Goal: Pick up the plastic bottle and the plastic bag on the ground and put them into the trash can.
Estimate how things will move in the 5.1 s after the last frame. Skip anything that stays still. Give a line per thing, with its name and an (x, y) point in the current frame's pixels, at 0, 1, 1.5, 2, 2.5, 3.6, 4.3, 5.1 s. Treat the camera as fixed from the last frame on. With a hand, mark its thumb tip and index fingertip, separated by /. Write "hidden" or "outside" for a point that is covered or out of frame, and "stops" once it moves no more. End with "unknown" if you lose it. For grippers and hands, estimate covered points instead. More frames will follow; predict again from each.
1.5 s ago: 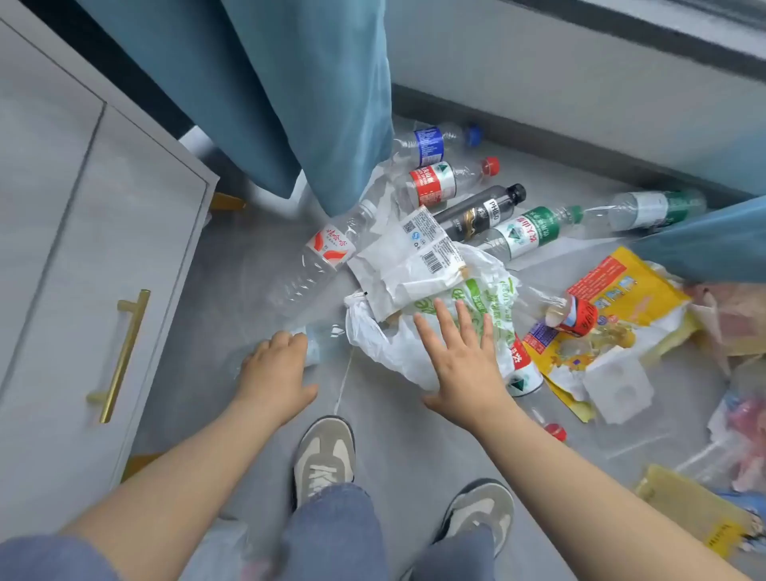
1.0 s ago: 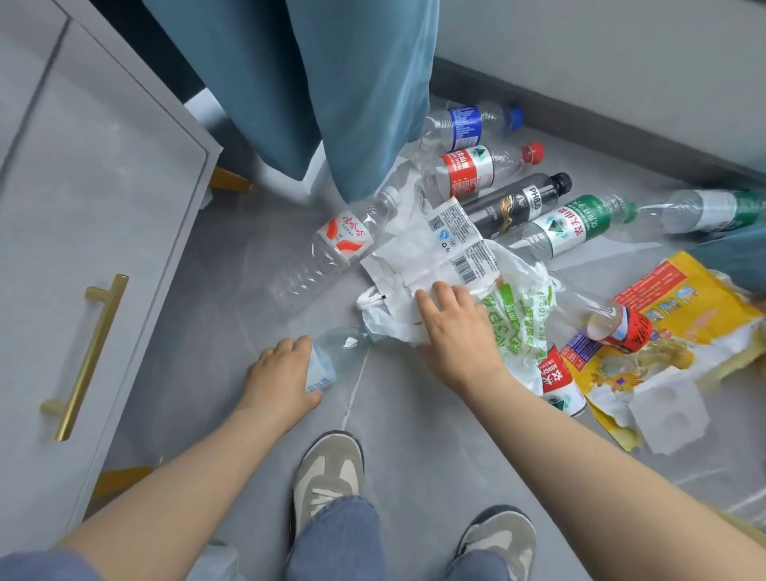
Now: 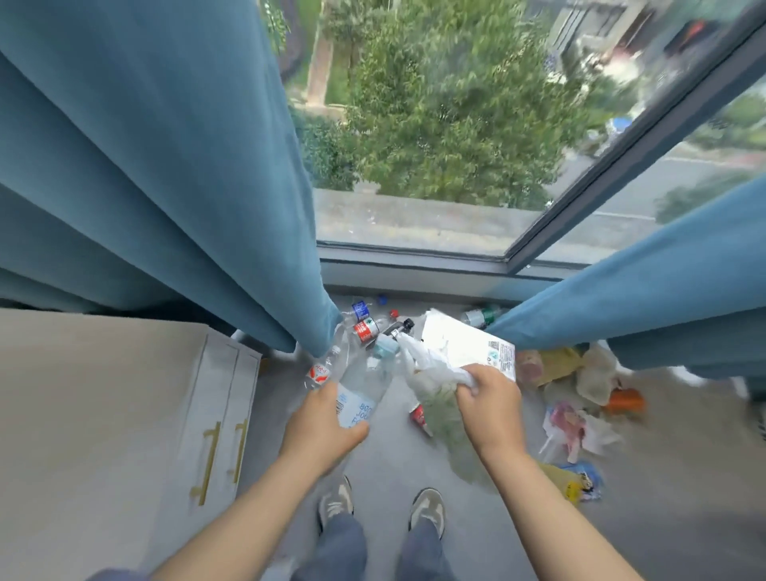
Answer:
clear bottle with pale blue label: (358, 398) outside outside outside outside outside outside outside
white plastic bag with paper packet: (452, 377) hidden hidden hidden hidden outside outside outside

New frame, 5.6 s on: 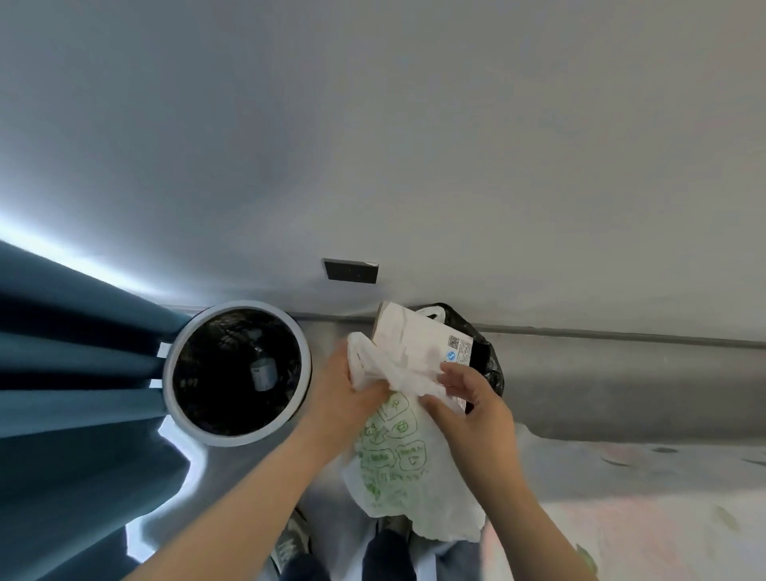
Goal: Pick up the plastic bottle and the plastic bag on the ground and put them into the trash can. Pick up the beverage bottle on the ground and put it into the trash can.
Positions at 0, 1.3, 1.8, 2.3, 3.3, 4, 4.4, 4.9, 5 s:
white plastic bag with paper packet: (412, 419) (486, 376) (459, 381) (457, 382) (444, 484) hidden hidden hidden hidden
left hand: (391, 381)/(382, 358) (396, 407)/(387, 381) (403, 404)/(396, 378) (404, 406)/(398, 379) outside/(211, 559) unknown
right hand: (423, 395)/(437, 364) (470, 380)/(468, 360) (437, 385)/(442, 365) (439, 392)/(443, 388) (341, 577)/(336, 513) unknown

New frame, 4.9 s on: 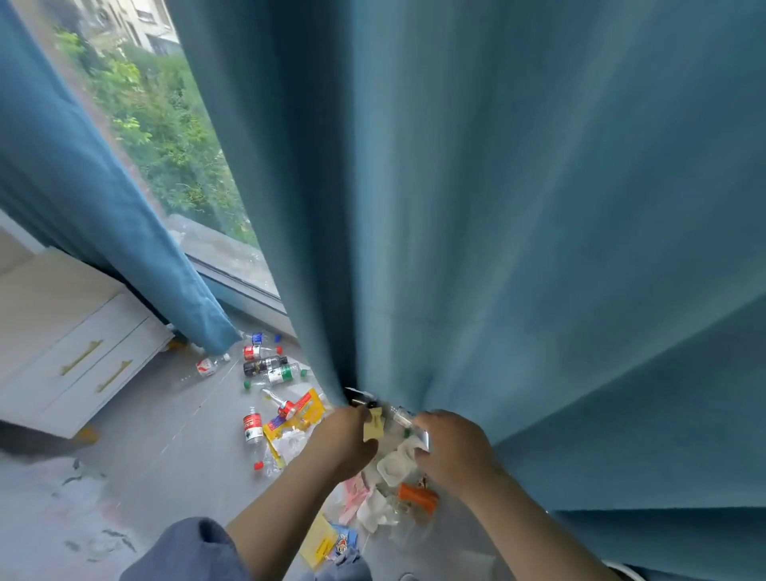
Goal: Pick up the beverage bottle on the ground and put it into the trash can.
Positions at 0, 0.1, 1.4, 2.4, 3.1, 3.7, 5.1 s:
left hand: (372, 436)/(371, 413) (353, 433)/(349, 410) outside/(4, 375) (9, 266)/(20, 264) (65, 274)/(82, 274) (140, 344)/(150, 340) (202, 387)/(209, 381)
right hand: (411, 439)/(408, 415) (390, 432)/(390, 415) (71, 389)/(78, 366) (86, 269)/(93, 265) (112, 301)/(131, 297) (183, 365)/(198, 362) (233, 419)/(245, 417)

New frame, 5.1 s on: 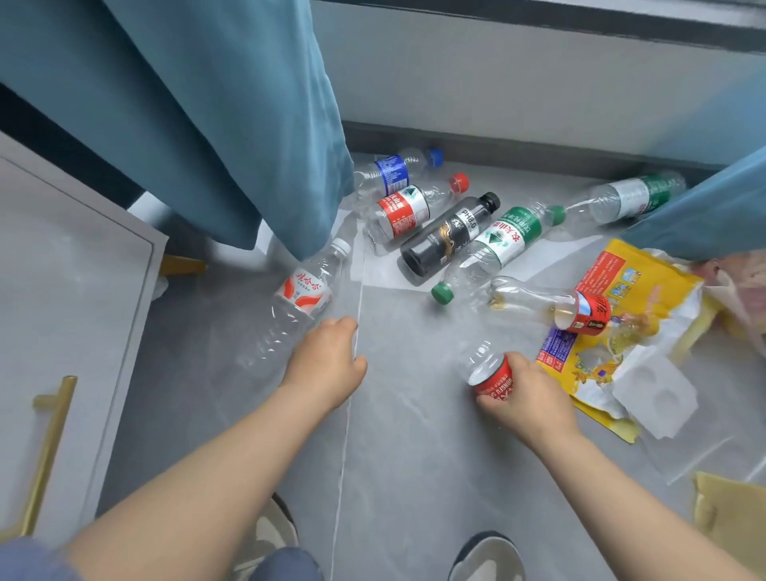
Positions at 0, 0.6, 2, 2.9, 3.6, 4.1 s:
white-capped bottle with orange and white label: (296, 304) (303, 335) hidden hidden hidden hidden
red-capped water bottle with red label: (494, 380) (450, 347) hidden hidden hidden hidden
left hand: (356, 351)/(353, 325) (317, 350)/(283, 319) unknown
right hand: (480, 391)/(500, 373) (424, 354)/(448, 339) unknown

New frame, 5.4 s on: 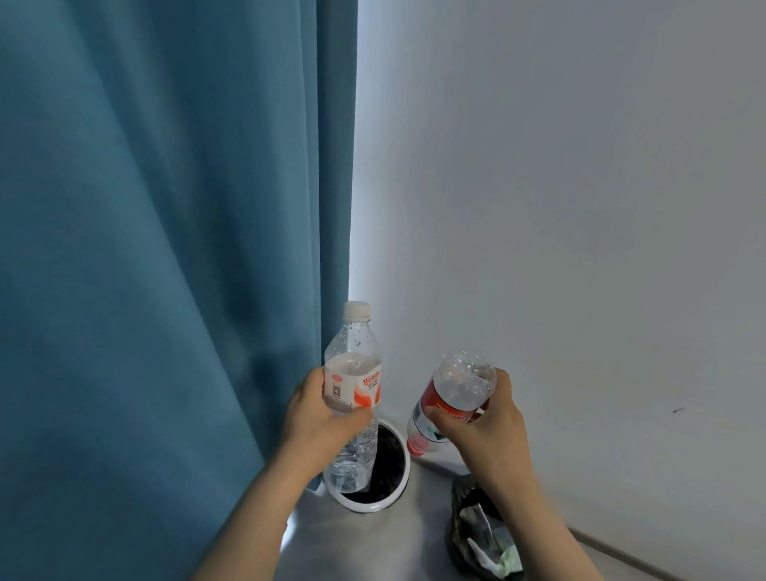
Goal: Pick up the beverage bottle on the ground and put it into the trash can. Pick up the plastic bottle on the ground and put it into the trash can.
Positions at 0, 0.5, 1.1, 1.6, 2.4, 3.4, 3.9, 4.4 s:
white-capped bottle with orange and white label: (353, 398) (359, 399) (361, 414) (361, 414) (361, 414) hidden hidden hidden
red-capped water bottle with red label: (446, 405) (427, 371) (421, 365) (383, 379) (360, 414) hidden hidden hidden
left hand: (369, 410)/(346, 376) (374, 393)/(354, 375) (368, 402)/(354, 385) (338, 422)/(330, 410) (335, 415)/(323, 403) outside unknown
right hand: (429, 410)/(466, 373) (413, 377)/(440, 352) (410, 371)/(430, 349) (377, 384)/(395, 358) (376, 385)/(366, 377) outside unknown

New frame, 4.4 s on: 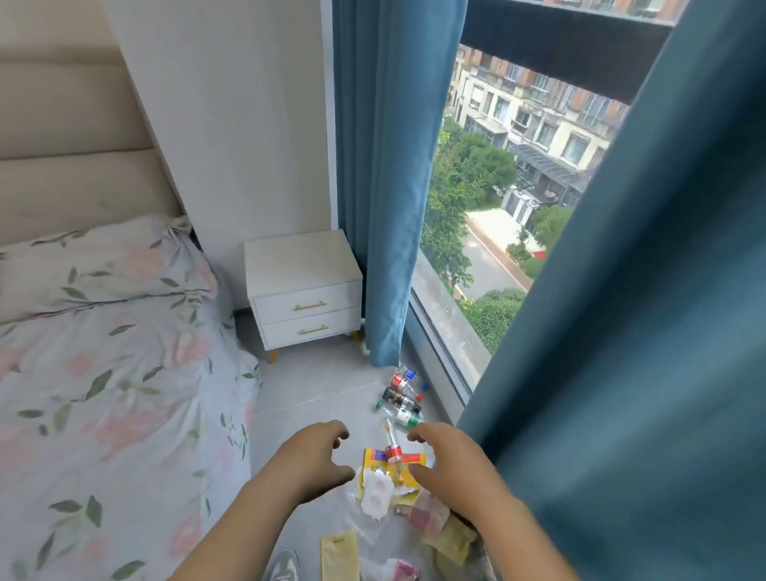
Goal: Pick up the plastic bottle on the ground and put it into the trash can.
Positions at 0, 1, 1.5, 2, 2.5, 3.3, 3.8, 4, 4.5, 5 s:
left hand: (354, 465)/(351, 430) (292, 269)/(296, 259) (346, 226)/(350, 223) (399, 236)/(410, 241) (389, 296)/(399, 300) (387, 381)/(394, 380) (385, 404)/(395, 401) (387, 409)/(398, 403) (383, 410)/(394, 402) (387, 400)/(388, 398)
right hand: (413, 455)/(405, 427) (332, 282)/(334, 272) (373, 244)/(374, 240) (412, 259)/(422, 261) (397, 319)/(405, 321) (386, 407)/(395, 409) (382, 423)/(393, 425) (379, 429)/(392, 429) (382, 433)/(397, 430) (383, 424)/(394, 424)

